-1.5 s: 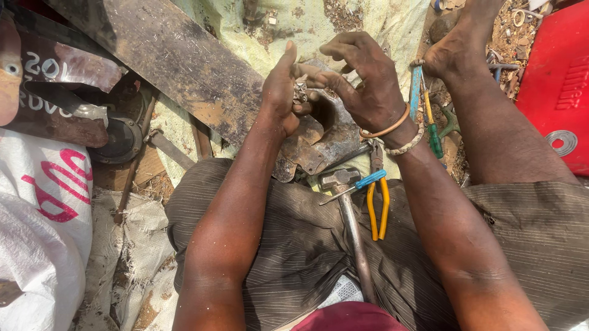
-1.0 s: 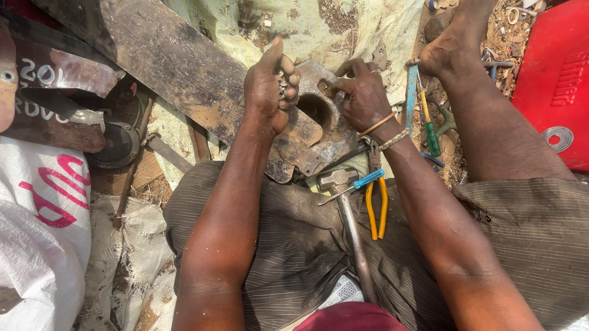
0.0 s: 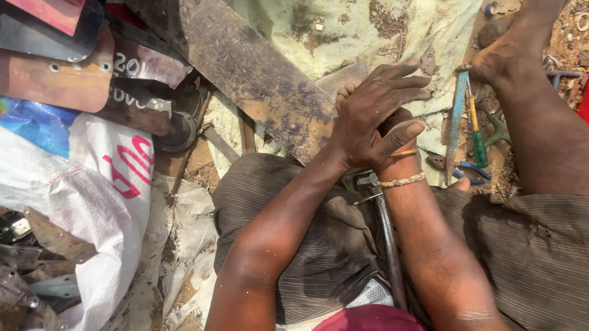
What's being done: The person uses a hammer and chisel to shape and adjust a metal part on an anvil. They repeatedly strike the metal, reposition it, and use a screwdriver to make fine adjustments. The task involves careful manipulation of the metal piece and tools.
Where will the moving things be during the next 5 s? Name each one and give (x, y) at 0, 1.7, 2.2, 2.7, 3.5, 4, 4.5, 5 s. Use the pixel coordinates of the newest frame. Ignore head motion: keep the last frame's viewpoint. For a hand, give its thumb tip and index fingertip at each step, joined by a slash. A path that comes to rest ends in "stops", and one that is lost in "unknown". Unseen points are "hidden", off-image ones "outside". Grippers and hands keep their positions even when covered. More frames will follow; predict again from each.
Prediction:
long rusty metal blade: (253, 78) hidden hidden (261, 38) (352, 72) (337, 98) (318, 89) (321, 76)
steel-handled hammer: (387, 234) (387, 234) (387, 234) (387, 234) (387, 234) (387, 234) (355, 219) (366, 219)
left hand: (415, 127)/(419, 97) (402, 119)/(393, 116) (379, 118)/(375, 114) (257, 66)/(237, 53) (307, 67)/(299, 68) (335, 126)/(332, 121) (302, 113)/(275, 99) (366, 113)/(364, 114)
right hand: (395, 92)/(370, 82) outside outside outside (483, 250)/(468, 248) (458, 242)/(447, 237) (344, 259)/(360, 233) (361, 248)/(361, 229)

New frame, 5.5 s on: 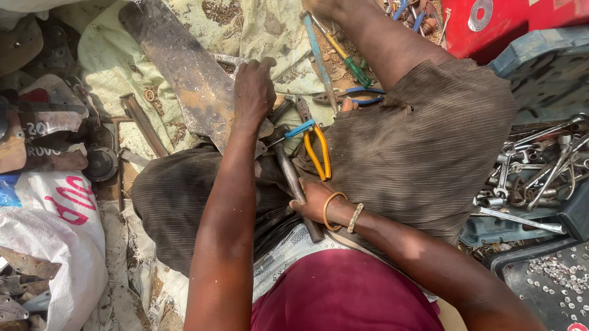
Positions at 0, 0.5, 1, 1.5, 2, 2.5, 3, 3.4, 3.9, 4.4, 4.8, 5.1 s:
long rusty metal blade: (189, 78) (189, 78) (189, 78) (191, 89) (211, 109) (239, 120) (239, 120) (239, 120) (239, 120) (239, 120) (196, 85) (170, 92)
left hand: (265, 72)/(269, 72) (278, 37)/(278, 36) (304, 96)/(292, 77) (181, 97)/(162, 95) (154, 113)/(152, 126) (235, 290)/(230, 280) outside outside (238, 330)/outside (162, 96)/(154, 98) (180, 106)/(175, 102) (156, 101)/(158, 103)
right hand: (291, 204)/(303, 193) (293, 205)/(305, 192) (294, 212)/(303, 199) (248, 148)/(255, 148) (247, 142)/(253, 132) (368, 279)/(366, 266) (422, 295)/(411, 272) outside/(452, 321) (450, 303)/(440, 304) (263, 189)/(285, 173) (287, 177)/(285, 165) (281, 177)/(276, 170)

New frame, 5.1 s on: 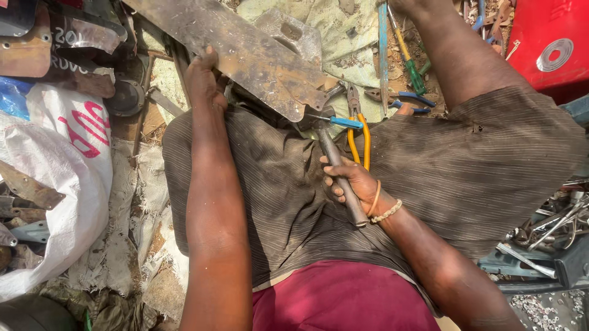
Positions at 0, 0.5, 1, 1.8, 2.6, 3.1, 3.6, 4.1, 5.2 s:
long rusty metal blade: (230, 46) (193, 31) (193, 33) (216, 41) (216, 49) (222, 55) stops
steel-handled hammer: (336, 165) (379, 145) (345, 174) (365, 188) (539, 74) (364, 105) (327, 121) (505, 77) (507, 67)
left hand: (214, 50)/(212, 53) (190, 49)/(192, 54) (213, 45)/(202, 54) (221, 59)/(209, 52) (220, 67)/(197, 62) (217, 65)/(191, 67) (219, 62)/(193, 61) (220, 67)/(196, 68) (218, 65)/(192, 64)
right hand: (329, 171)/(321, 162) (368, 158)/(361, 145) (339, 177)/(331, 169) (353, 197)/(350, 191) (443, 116)/(439, 111) (348, 139)/(361, 138) (336, 150)/(339, 147) (351, 127)/(364, 124) (375, 98)/(391, 113)

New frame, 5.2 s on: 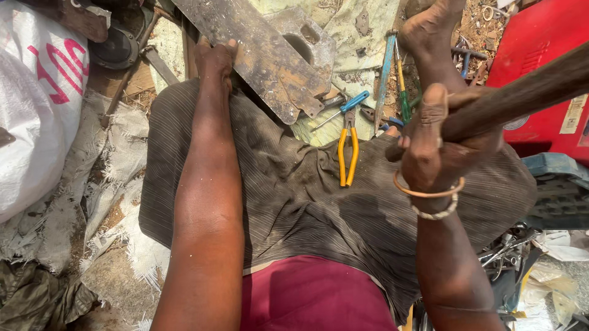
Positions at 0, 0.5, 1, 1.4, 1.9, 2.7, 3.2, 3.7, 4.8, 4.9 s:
long rusty metal blade: (241, 39) (238, 30) (244, 21) (236, 19) (245, 30) (248, 32) (261, 24) (263, 37) (268, 48) (271, 56)
steel-handled hammer: (525, 97) (368, 139) (575, 142) (343, 113) (348, 124) (370, 107) (337, 114) (427, 84) (544, 125) (358, 113)
left hand: (233, 44)/(203, 34) (232, 40)/(220, 38) (241, 36)/(209, 28) (243, 32)/(207, 27) (241, 37)/(211, 31) (238, 34)/(207, 30) (238, 35)/(207, 31) (244, 40)/(213, 35) (247, 42)/(228, 44) (248, 40)/(227, 38)
right hand: (411, 100)/(419, 117) (347, 162)/(355, 161) (460, 124)/(462, 141) (339, 145)/(351, 148) (332, 141)/(342, 139) (351, 147)/(363, 151) (324, 154)/(334, 155) (353, 138)/(365, 140) (390, 130)/(393, 132) (333, 142)/(340, 143)

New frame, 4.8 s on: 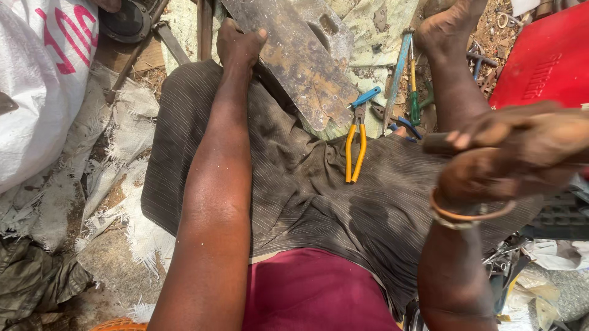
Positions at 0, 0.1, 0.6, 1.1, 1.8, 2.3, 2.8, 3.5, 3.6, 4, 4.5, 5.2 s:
long rusty metal blade: (285, 48) (288, 56) (284, 52) (284, 54) (285, 52) (280, 54) (272, 45) (295, 34) stops
steel-handled hammer: (561, 143) (373, 118) (555, 133) (564, 157) (542, 139) (544, 122) (395, 117) (376, 129) (382, 125) (390, 116) stops
thick steel chisel: hidden hidden hidden hidden hidden hidden hidden hidden hidden hidden (394, 102) (436, 119)
left hand: (266, 39)/(247, 39) (267, 38)/(247, 33) (268, 44)/(250, 41) (267, 44)/(248, 43) (265, 40)/(245, 39) (263, 40)/(243, 44) (235, 20)/(228, 25) (245, 73)/(227, 64) (247, 66)/(232, 63) (200, 17)/(192, 17) (199, 14)/(196, 13) (359, 119)/(362, 97)
right hand: (407, 137)/(410, 139) (346, 144)/(352, 147) (398, 136)/(403, 142) (492, 141)/(472, 149) (391, 137)/(388, 147) (459, 137)/(437, 146) (377, 132)/(379, 139) (357, 157)/(369, 146) (361, 158)/(373, 148) (377, 147)/(389, 133) (372, 121)/(366, 107) (404, 128)/(418, 116)

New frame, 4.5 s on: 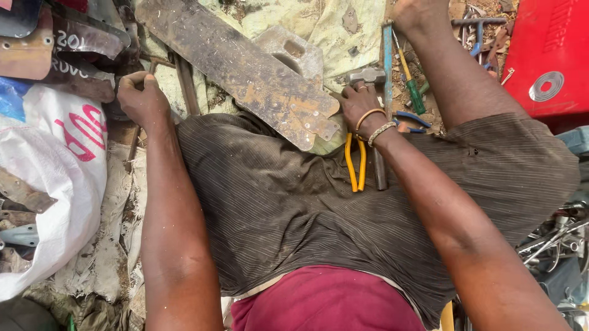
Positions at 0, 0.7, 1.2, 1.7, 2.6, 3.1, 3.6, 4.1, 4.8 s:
long rusty metal blade: (237, 66) (237, 66) (234, 75) (224, 23) (207, 0) outside outside outside outside
steel-handled hammer: (376, 147) (376, 147) (376, 147) (376, 147) (376, 147) (376, 147) (376, 147) (359, 113) (371, 97)
thick steel chisel: (361, 86) (377, 104) (190, 20) (184, 9) (221, 3) (276, 18) (280, 21) (287, 18) (293, 35)
left hand: (148, 76)/(146, 75) (309, 131)/(302, 109) (204, 27)/(213, 23) (190, 8)/(203, 5) (228, 6)/(235, 1) (285, 22)/(288, 17) (289, 27)/(290, 18) (291, 33)/(294, 26) (300, 34)/(298, 18)
right hand: (350, 109)/(340, 96) (363, 121)/(376, 103) (307, 149)/(291, 121) (322, 83)/(305, 59) (281, 92)/(289, 56) (283, 90)/(292, 55) (280, 88)/(293, 46) (347, 98)/(364, 91) (369, 84)/(382, 72)

